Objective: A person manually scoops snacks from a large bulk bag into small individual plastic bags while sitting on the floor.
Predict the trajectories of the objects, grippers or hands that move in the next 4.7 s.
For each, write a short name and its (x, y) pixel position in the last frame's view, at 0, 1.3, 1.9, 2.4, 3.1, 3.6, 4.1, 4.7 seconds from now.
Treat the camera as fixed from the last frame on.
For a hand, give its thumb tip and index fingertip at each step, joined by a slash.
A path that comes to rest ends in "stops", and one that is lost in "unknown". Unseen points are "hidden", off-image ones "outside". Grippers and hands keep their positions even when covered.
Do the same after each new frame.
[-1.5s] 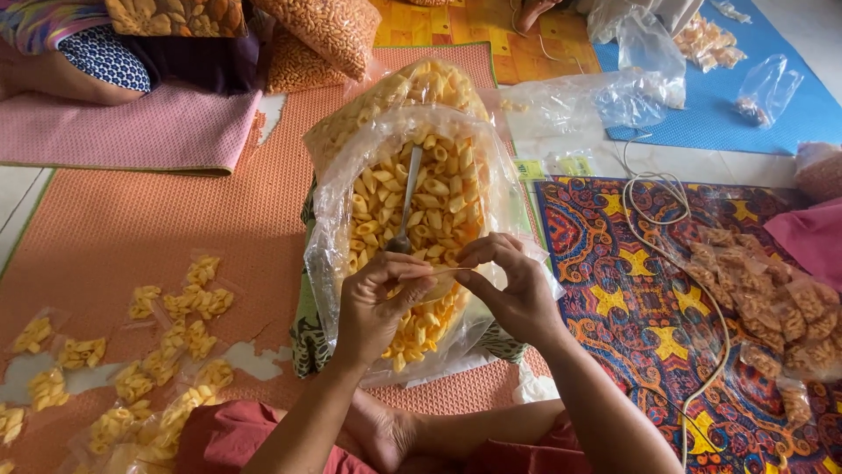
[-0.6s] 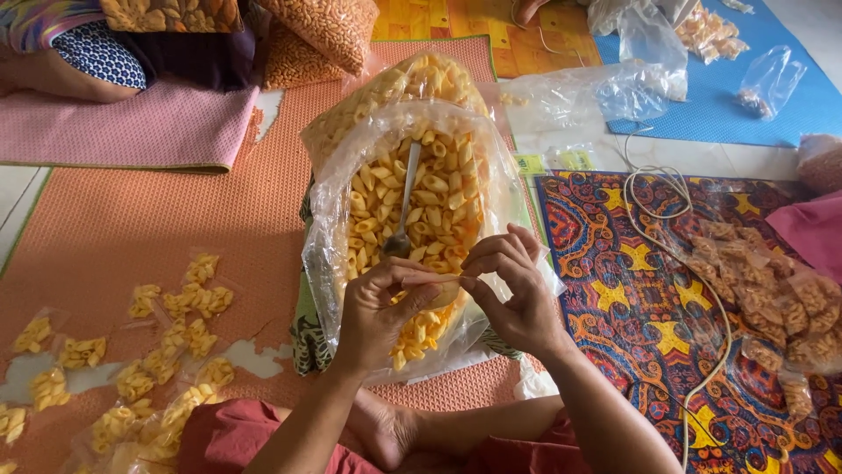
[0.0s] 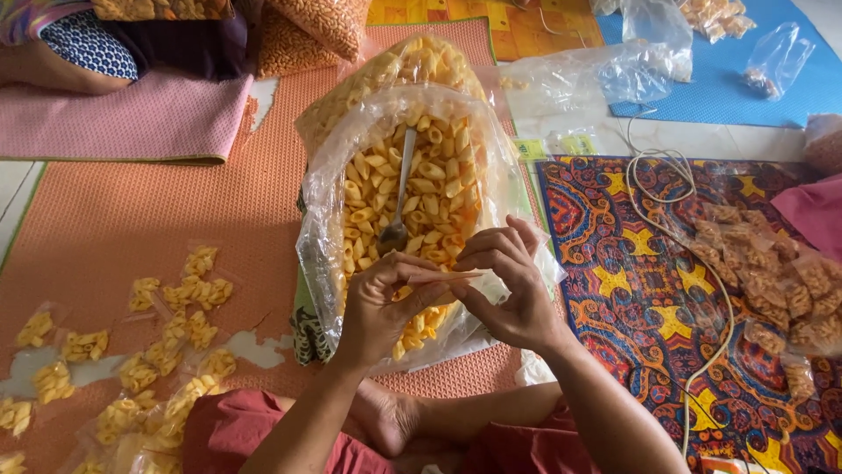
small clear bag of yellow snacks: (445, 288) (270, 342) hidden hidden hidden hidden hidden hidden
small clear zip bag: hidden hidden hidden hidden (440, 393) (416, 423) (399, 427) (369, 425)
metal spoon: (401, 195) (401, 195) (401, 195) (401, 195) (401, 195) (401, 195) (401, 195) (407, 178)
left hand: (447, 292)/(444, 283) (225, 357)/(228, 356) unknown
right hand: (452, 285)/(455, 278) (581, 270)/(591, 253) (508, 257)/(500, 247) (553, 314)/(552, 312) (473, 429)/(484, 418) (432, 455)/(429, 444) (437, 238)/(433, 208) (411, 170)/(414, 153)

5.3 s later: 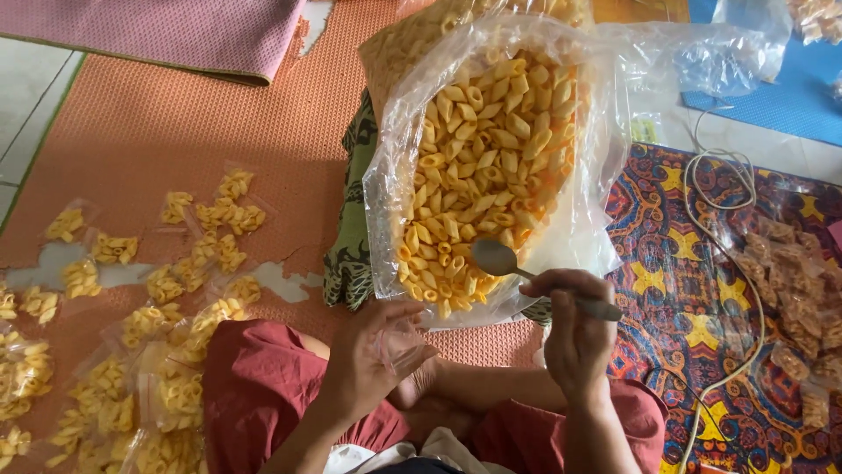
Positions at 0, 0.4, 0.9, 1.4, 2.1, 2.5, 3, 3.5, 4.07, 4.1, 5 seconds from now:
small clear zip bag: (400, 344) (389, 328) (375, 313) (387, 308) (383, 311) (385, 310) (394, 307) (402, 310) (387, 317) (387, 317) (382, 306)
metal spoon: (542, 279) (484, 264) (493, 261) (498, 328) (474, 312) (475, 295) (521, 299) (433, 341) (482, 303) (480, 303) (510, 296)
left hand: (433, 356)/(423, 307) (421, 336)/(406, 289) (401, 324)/(389, 274) (403, 317)/(389, 266) (419, 324)/(400, 280) (413, 322)/(398, 275) (422, 312)/(400, 268) (420, 323)/(404, 277) (421, 326)/(404, 281) (422, 327)/(404, 282) (410, 311)/(391, 265)
right hand: (560, 292)/(556, 279) (502, 274)/(497, 261) (525, 270)/(516, 255) (525, 336)/(516, 310) (486, 326)/(486, 313) (497, 305)/(494, 295) (560, 308)/(553, 296) (443, 356)/(434, 327) (502, 308)/(501, 289) (499, 307)/(497, 290) (553, 300)/(545, 286)

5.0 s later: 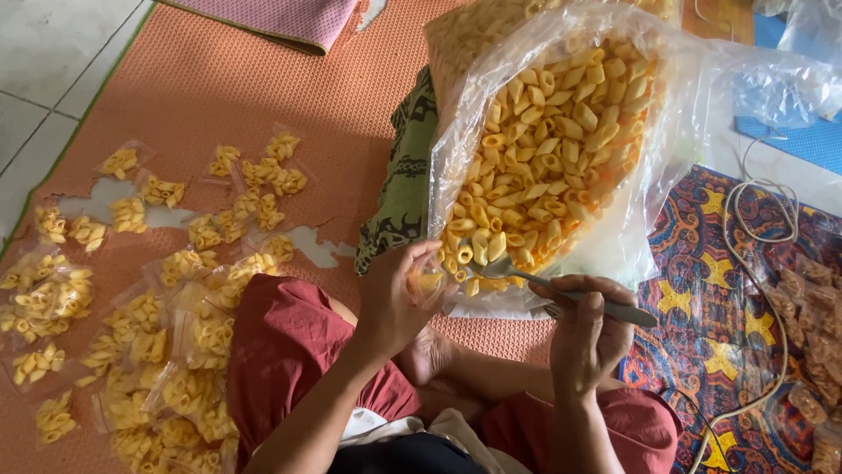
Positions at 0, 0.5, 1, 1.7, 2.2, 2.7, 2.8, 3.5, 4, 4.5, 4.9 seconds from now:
small clear zip bag: (425, 280) (432, 279) (439, 279) (556, 205) (587, 172) (575, 168) (572, 168) (522, 145) (476, 145) (471, 152) (469, 156)
metal spoon: (556, 287) (508, 333) (489, 347) (646, 153) (723, 65) (691, 67) (727, 45) (736, 241) (523, 262) (521, 244) (575, 244)
left hand: (450, 290)/(440, 241) (452, 296)/(442, 249) (455, 300)/(451, 247) (576, 255)/(602, 161) (598, 231)/(637, 115) (590, 213)/(618, 106) (590, 211)/(620, 103) (545, 178)/(557, 79) (512, 168)/(505, 70) (506, 176)/(501, 82) (504, 183)/(502, 91)
right hand: (599, 298)/(592, 284) (515, 353)/(515, 329) (470, 380)/(483, 353) (646, 133)/(625, 87) outside (699, 17)/(680, 3) outside (768, 225)/(781, 208) (535, 268)/(521, 264) (542, 259)/(543, 250) (606, 260)/(609, 250)

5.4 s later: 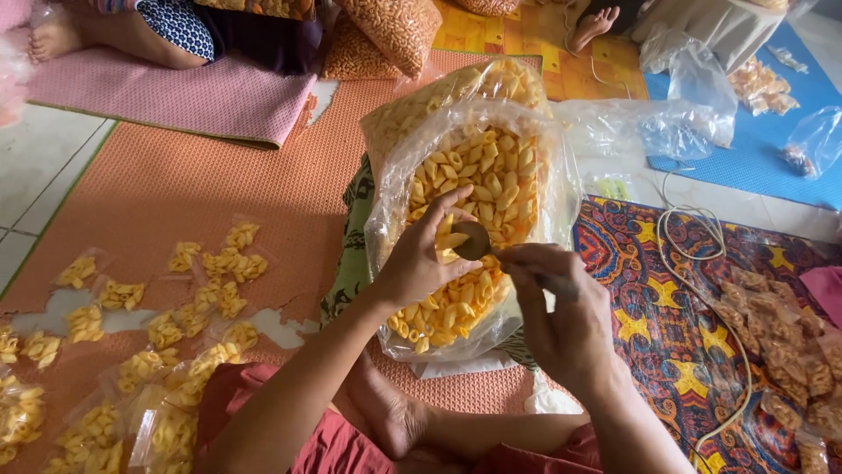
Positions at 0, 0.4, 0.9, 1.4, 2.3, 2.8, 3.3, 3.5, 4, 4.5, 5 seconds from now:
small clear zip bag: (450, 238) (446, 239) (420, 230) (417, 261) (455, 248) (461, 256) (472, 270) (471, 268) (480, 310) (481, 358) (498, 358)
metal spoon: (513, 262) (508, 266) (495, 292) (518, 279) (533, 268) (541, 296) (563, 303) (569, 305) (681, 413) (510, 390) (512, 395)
left hand: (476, 262)/(467, 185) (473, 254)/(463, 179) (444, 227)/(441, 176) (435, 226)/(446, 192) (476, 268)/(472, 184) (483, 279)/(481, 192) (490, 286)/(498, 197) (491, 285)/(499, 197) (494, 329)/(504, 242) (510, 354)/(527, 285) (509, 397)/(514, 294)
right hand: (520, 266)/(510, 251) (536, 290)/(523, 275) (509, 297)/(493, 293) (551, 283)/(542, 277) (546, 276)/(532, 280) (547, 325)/(549, 297) (571, 331)/(571, 305) (581, 339)/(583, 313) (771, 465)/(768, 430) (497, 363)/(494, 361) (517, 368)/(522, 365)

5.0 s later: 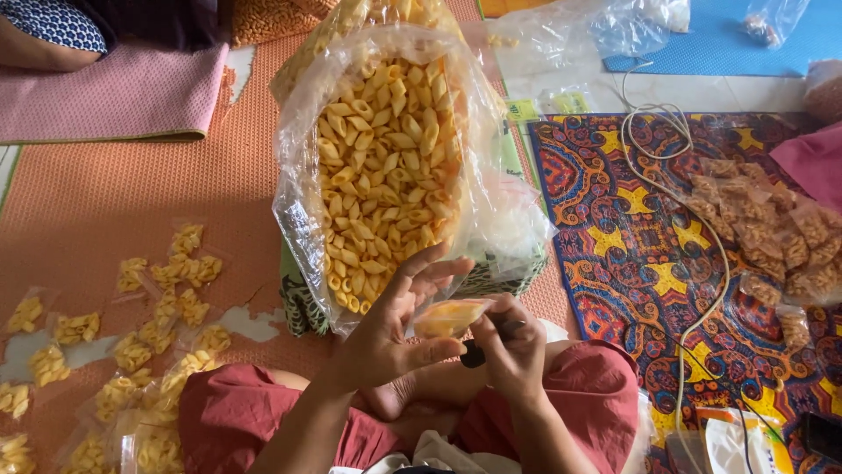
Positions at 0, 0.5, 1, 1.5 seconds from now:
small clear zip bag: (450, 317) (451, 317) (437, 325) (433, 339)
left hand: (457, 358)/(446, 251) (436, 352)/(441, 305) (441, 374)/(435, 302) (431, 379)/(434, 309)
right hand: (478, 321)/(482, 317) (485, 326)/(500, 287) (470, 332)/(472, 313) (468, 351)/(464, 344)

